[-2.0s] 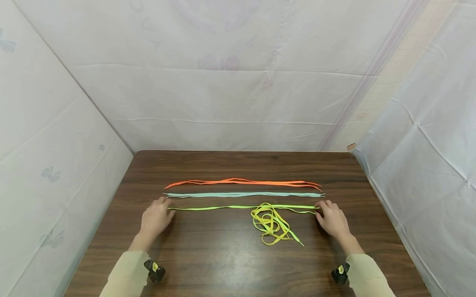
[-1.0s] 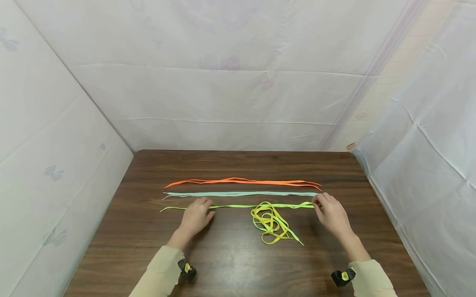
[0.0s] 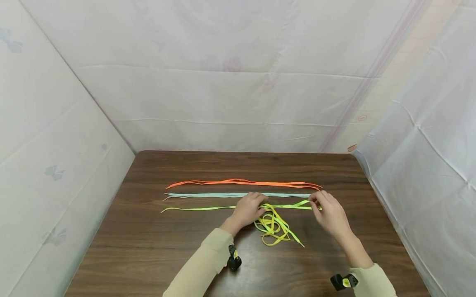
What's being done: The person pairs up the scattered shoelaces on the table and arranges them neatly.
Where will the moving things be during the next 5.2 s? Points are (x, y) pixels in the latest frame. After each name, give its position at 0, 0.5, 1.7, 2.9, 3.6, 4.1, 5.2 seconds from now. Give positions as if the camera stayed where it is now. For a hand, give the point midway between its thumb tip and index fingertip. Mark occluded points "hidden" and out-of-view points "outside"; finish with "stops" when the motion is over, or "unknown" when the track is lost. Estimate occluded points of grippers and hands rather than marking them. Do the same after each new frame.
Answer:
neon green shoelace: (271, 214) (276, 216) (267, 216) (242, 218) stops
left hand: (261, 205) (270, 214) (254, 218) (208, 223) (184, 226) (164, 222) (151, 218)
right hand: (306, 203) (307, 203) (314, 206) (321, 209) (325, 212) (328, 213) (331, 215)

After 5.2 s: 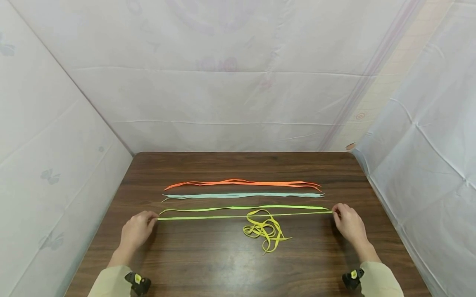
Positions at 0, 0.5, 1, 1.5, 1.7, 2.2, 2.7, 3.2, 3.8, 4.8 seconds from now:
neon green shoelace: (244, 216) (244, 208) (243, 203) stops
left hand: (150, 220) (148, 211) (150, 206) (155, 204) (155, 205) (155, 206) (155, 207) (162, 207) (187, 213) (214, 224)
right hand: (330, 214) (327, 207) (323, 202) (321, 202) (321, 203) (320, 205) (320, 206) (313, 206) (290, 209) (269, 219)

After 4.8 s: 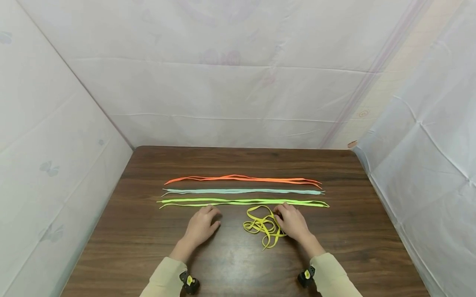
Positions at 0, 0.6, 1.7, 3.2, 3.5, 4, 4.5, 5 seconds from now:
yellow shoelace: (263, 228) (263, 228) (267, 226) (265, 220) (262, 222) (257, 225) (251, 219) (247, 218)
left hand: (214, 219) (217, 220) (241, 226) (231, 230) (221, 231) (207, 231) (185, 222) (179, 220)
right hand: (269, 216) (270, 220) (276, 213) (289, 214) (293, 217) (297, 220) (305, 219) (303, 218)

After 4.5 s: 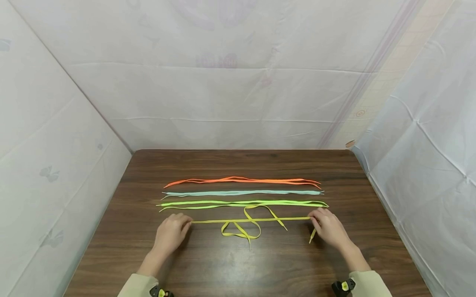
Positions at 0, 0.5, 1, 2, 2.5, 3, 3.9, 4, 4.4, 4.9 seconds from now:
yellow shoelace: (251, 220) (247, 219) (244, 218) (243, 224) (242, 225) (241, 222) (242, 214) (242, 215) (242, 216) (242, 220)
left hand: (185, 225) (179, 222) (169, 221) (163, 230) (160, 230) (157, 226) (155, 216) (155, 217) (155, 218) (154, 223)
right hand: (305, 220) (303, 219) (307, 217) (311, 225) (313, 225) (314, 221) (316, 212) (317, 212) (316, 213) (318, 219)

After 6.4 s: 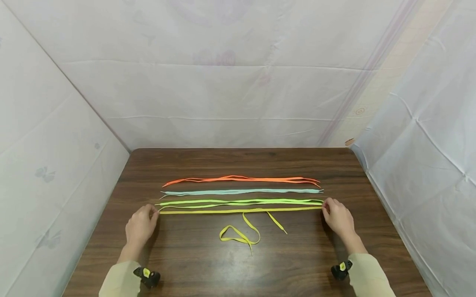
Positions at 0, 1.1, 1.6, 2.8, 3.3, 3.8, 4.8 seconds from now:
left hand: (150, 213) (151, 216) (150, 220) (160, 219) (190, 221) (221, 228) (242, 241)
right hand: (319, 209) (320, 209) (322, 214) (309, 214) (287, 223) (275, 229) (277, 228)

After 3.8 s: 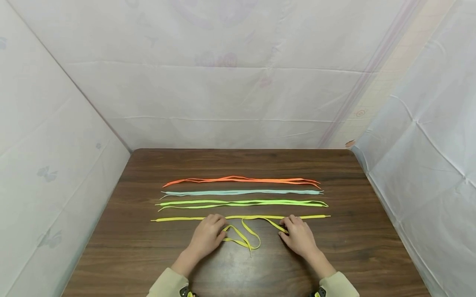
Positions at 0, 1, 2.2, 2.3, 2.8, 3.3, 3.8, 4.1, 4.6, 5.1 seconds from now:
yellow shoelace: (251, 236) (256, 237) (258, 246) (258, 248) (251, 253) (239, 243) (239, 223) stops
left hand: (221, 229) (242, 242) (221, 228) (215, 227) (182, 225) (159, 226) (149, 225) stops
right hand: (275, 230) (277, 229) (280, 228) (282, 228) (297, 226) (308, 223) (315, 222) (317, 221) stops

